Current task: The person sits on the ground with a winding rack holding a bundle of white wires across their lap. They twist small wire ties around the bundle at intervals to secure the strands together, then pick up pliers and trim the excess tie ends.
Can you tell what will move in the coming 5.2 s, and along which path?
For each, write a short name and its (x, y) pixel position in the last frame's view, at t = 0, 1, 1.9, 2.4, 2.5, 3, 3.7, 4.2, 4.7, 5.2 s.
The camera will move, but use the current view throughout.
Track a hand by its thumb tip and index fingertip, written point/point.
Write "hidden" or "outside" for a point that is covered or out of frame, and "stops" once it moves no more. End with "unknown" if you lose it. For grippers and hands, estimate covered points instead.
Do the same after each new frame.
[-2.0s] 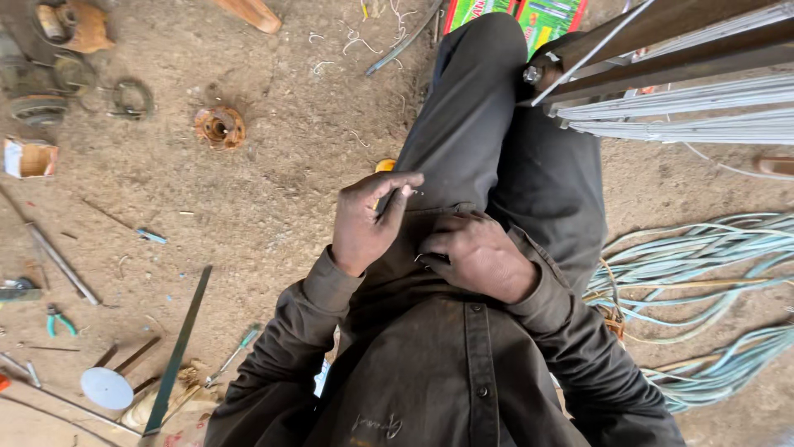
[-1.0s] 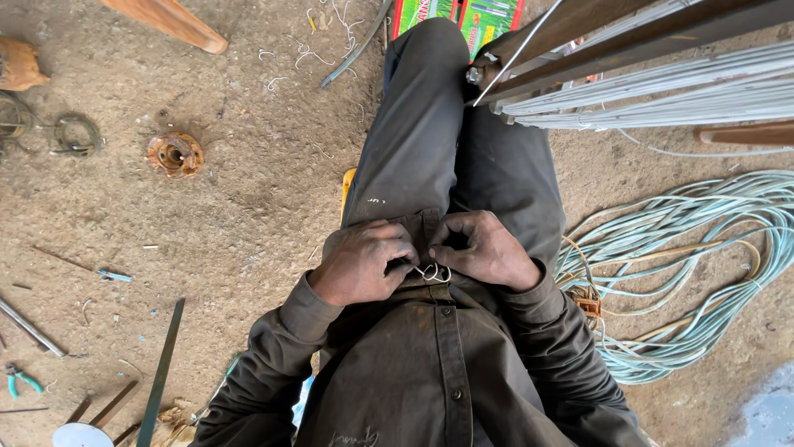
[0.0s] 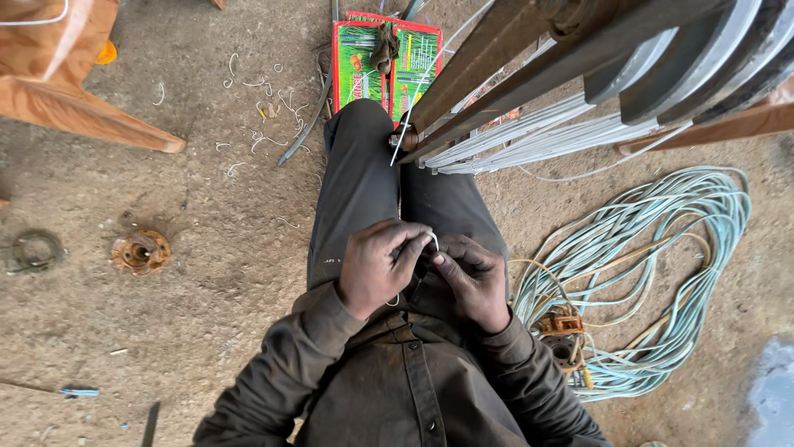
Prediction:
metal winding rack with white wire coils: (595, 81) (595, 81) (579, 28) (596, 29) (595, 33) (588, 27) outside outside outside outside
short white wire tie: (434, 241) (459, 164) (450, 163) (446, 165) (444, 165) (438, 157) (429, 146) stops
left hand: (428, 237)/(425, 231) (408, 206)/(420, 194) (427, 170)/(430, 146) (436, 165)/(433, 155) (441, 166)/(434, 155) (443, 151)/(431, 151) (429, 163)/(429, 142) (412, 158)/(415, 139) (428, 162)/(422, 154) (418, 147)/(416, 134)
right hand: (436, 259)/(433, 251) (454, 174)/(455, 170) (453, 179)/(455, 170) (440, 185)/(446, 173) (438, 182)/(443, 172) (425, 172)/(431, 173) (432, 160)/(455, 94) (429, 155)/(447, 113) (435, 156)/(446, 96) (439, 154)/(448, 102)

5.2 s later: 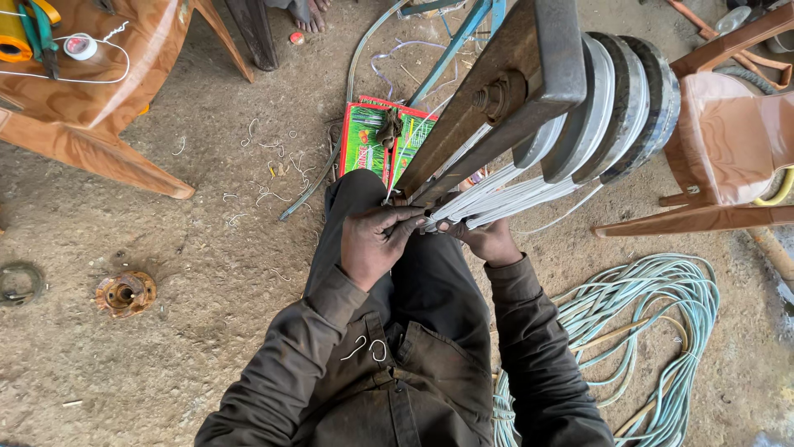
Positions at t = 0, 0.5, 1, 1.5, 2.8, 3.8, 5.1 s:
metal winding rack with white wire coils: (546, 124) (546, 121) (550, 120) (541, 115) (541, 121) (542, 120) (514, 204)
left hand: (421, 218)/(420, 207) (430, 228)/(426, 216) (421, 218)/(423, 207) (429, 231)/(425, 215) (425, 230)/(424, 219) (423, 235)/(425, 208) (338, 281)/(342, 271)
right hand: (437, 225)/(448, 183) (436, 231)/(451, 185) (437, 225)/(449, 189) (434, 225)/(450, 197) (433, 227)/(448, 195) (434, 227)/(443, 201) (458, 252)/(466, 234)

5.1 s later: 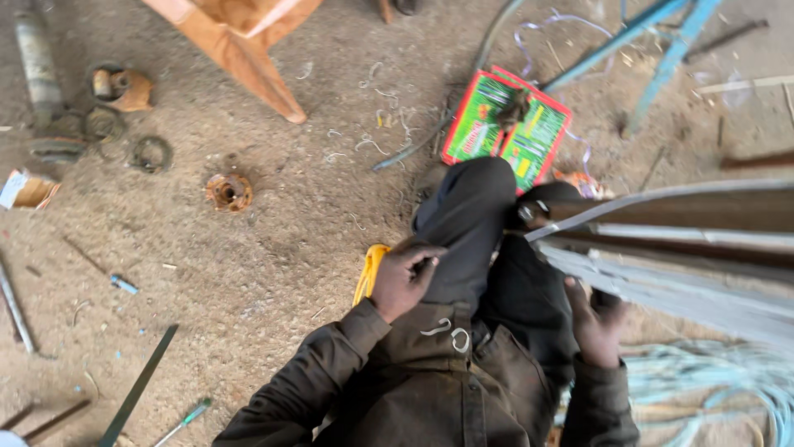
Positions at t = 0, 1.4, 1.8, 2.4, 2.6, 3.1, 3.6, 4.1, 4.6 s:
metal winding rack with white wire coils: (682, 255) hidden (684, 213) (683, 192) stops
green-handled pliers: hidden outside outside outside outside outside (725, 446) (732, 444) outside
left hand: (433, 259)/(441, 250) outside outside (503, 337)/(513, 330) (589, 338)/(609, 310) (558, 289)/(565, 284) (540, 289)/(554, 281) (540, 292)/(555, 282) (542, 301)/(553, 282)

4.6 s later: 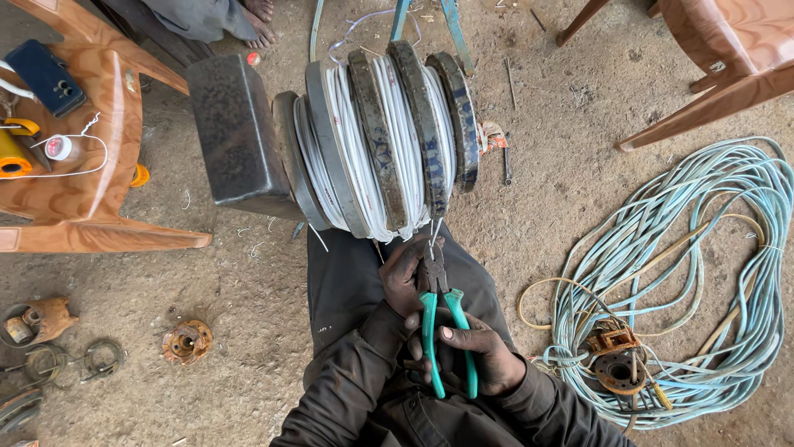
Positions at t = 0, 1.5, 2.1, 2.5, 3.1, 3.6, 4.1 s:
metal winding rack with white wire coils: (354, 147) (296, 182) (291, 189) (400, 138) stops
green-handled pliers: (443, 317) (429, 139) (430, 139) (431, 194) (433, 304) stops
pair of bent white wire ties: hidden hidden hidden (372, 352) (395, 324) (368, 333) hidden
left hand: (438, 261)/(433, 241) (365, 306)/(367, 290) (347, 285)/(335, 269) (366, 368)/(349, 339) (396, 332)/(386, 318) (364, 332)/(362, 321) (254, 237)/(213, 218)
right hand: (443, 331)/(414, 322) (421, 165)/(419, 146) (413, 129)/(420, 129) (479, 215)/(475, 201) (433, 323)/(431, 300) (434, 320)/(435, 298) (433, 320)/(431, 289)

